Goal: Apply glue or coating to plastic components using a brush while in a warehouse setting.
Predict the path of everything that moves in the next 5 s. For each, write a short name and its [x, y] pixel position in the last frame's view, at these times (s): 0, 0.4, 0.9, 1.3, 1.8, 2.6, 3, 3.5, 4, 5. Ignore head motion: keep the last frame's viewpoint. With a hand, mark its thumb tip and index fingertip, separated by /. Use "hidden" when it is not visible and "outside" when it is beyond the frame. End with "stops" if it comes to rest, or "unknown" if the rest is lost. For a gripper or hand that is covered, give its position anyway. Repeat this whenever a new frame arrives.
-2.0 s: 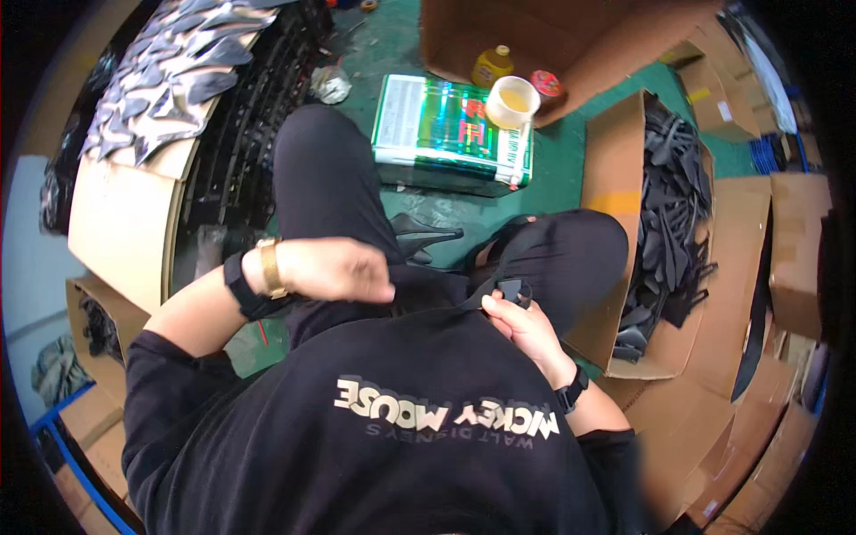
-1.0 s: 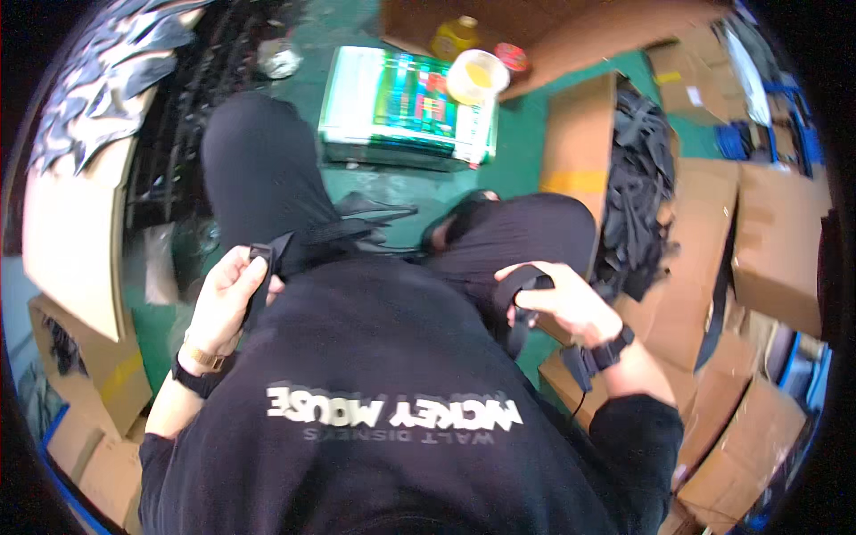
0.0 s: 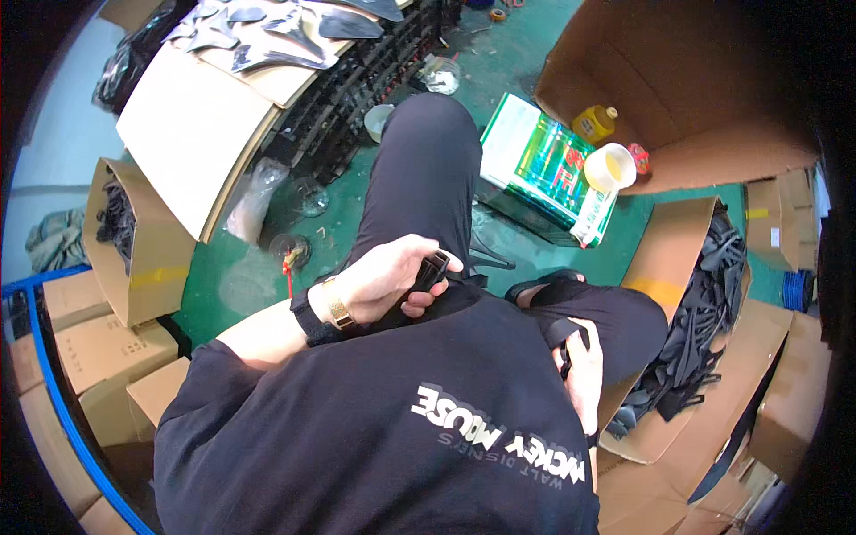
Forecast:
left hand: [435, 244]/[455, 266] [424, 310]/[454, 269] [442, 299]/[454, 302] [327, 214]/[346, 192] [475, 298]/[483, 303] [472, 329]/[474, 340] [470, 330]/[491, 341] [495, 321]/[471, 345] [487, 348]/[456, 347] [466, 308]/[489, 294]
right hand: [573, 329]/[565, 323] [573, 328]/[560, 323] [583, 339]/[581, 326] [665, 390]/[671, 363] [555, 322]/[565, 312] [518, 355]/[537, 338] [522, 355]/[532, 337] [520, 354]/[531, 334] [512, 368]/[517, 344] [513, 350]/[529, 337]

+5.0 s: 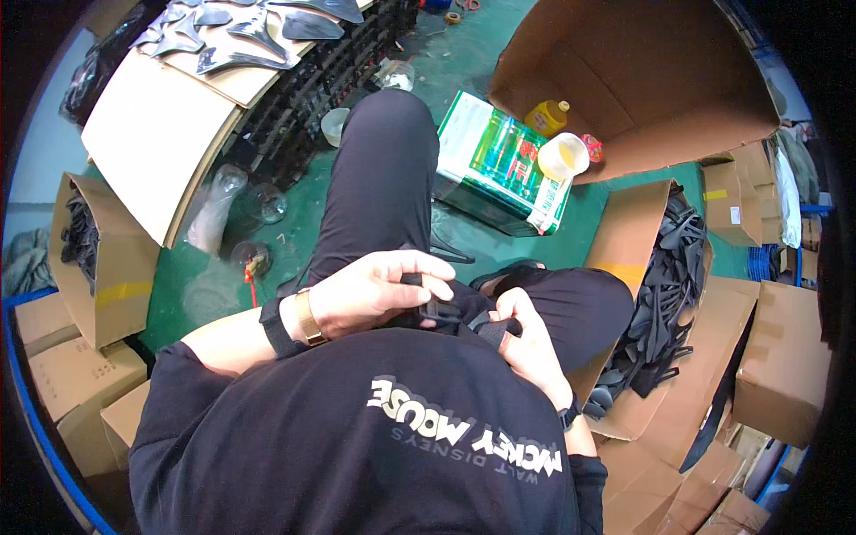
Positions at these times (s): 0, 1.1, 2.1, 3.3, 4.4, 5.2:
left hand: [432, 293]/[454, 278] [445, 322]/[462, 313] [486, 308]/[495, 281] [250, 87]/[274, 85] [659, 299]/[632, 326] unknown
right hand: [482, 333]/[497, 319] [473, 333]/[483, 320] [486, 341]/[468, 309] [679, 297]/[677, 293] unknown

